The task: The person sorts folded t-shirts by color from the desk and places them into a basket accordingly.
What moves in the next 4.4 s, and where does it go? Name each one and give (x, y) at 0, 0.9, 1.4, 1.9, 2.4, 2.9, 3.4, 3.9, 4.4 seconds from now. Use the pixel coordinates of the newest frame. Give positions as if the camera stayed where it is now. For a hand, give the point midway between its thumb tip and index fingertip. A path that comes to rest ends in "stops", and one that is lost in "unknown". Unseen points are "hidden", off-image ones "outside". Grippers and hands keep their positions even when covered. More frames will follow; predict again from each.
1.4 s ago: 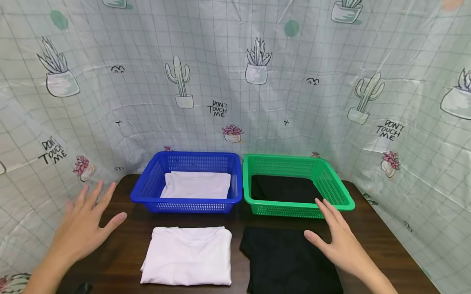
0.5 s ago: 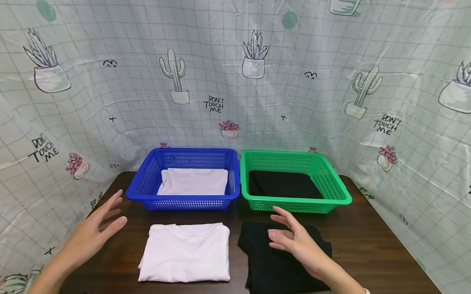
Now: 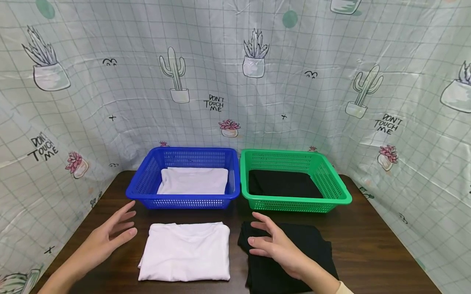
folded white t-shirt: (186, 252) (186, 252) (185, 251) (184, 250) (184, 249) (184, 249) (184, 245) (186, 234) (186, 216)
left hand: (140, 213) (155, 234) (158, 241) (162, 242) (165, 240) (163, 239) (163, 233) (161, 223) (160, 206)
right hand: (252, 222) (230, 235) (221, 239) (218, 239) (215, 237) (216, 237) (218, 234) (222, 224) (224, 206)

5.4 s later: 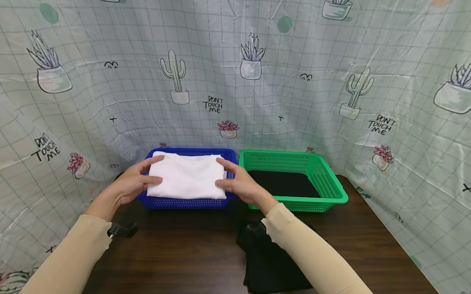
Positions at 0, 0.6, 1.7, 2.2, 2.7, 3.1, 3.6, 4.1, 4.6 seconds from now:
left hand: (168, 167) (171, 164) (172, 165) (172, 168) (173, 173) (173, 177) (175, 179) stops
right hand: (218, 170) (216, 166) (214, 167) (211, 171) (210, 176) (208, 178) (209, 181) stops

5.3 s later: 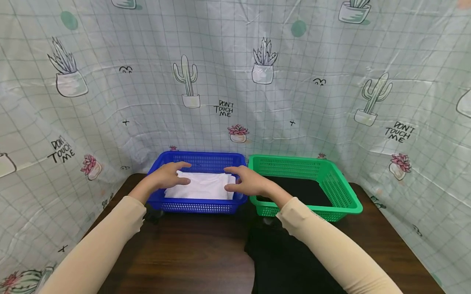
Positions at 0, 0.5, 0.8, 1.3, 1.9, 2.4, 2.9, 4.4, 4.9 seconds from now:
folded black t-shirt: (296, 263) (296, 263) (296, 263) (296, 263) (296, 263) (297, 263) (296, 262) (304, 240) (307, 211)
left hand: (194, 173) (213, 179) (224, 196) (244, 224) (256, 242) (262, 248) (269, 250) (278, 222) (281, 193)
right hand: (226, 178) (265, 194) (294, 210) (330, 233) (336, 248) (332, 248) (322, 248) (334, 227) (334, 202)

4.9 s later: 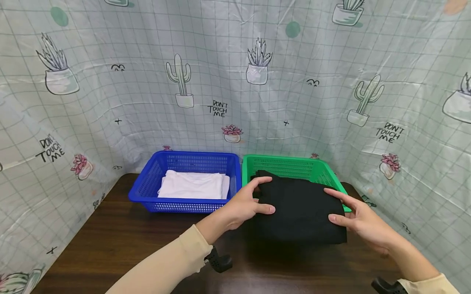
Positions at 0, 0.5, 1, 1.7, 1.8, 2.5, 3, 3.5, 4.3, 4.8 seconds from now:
folded black t-shirt: (300, 210) (298, 189) (294, 180) (293, 182) (292, 182) (292, 187) (292, 189) (289, 190) stops
left hand: (275, 193) (275, 174) (275, 168) (274, 172) (274, 172) (274, 177) (273, 180) (273, 182) stops
right hand: (327, 201) (324, 181) (320, 172) (315, 175) (314, 176) (310, 179) (307, 183) (305, 185) stops

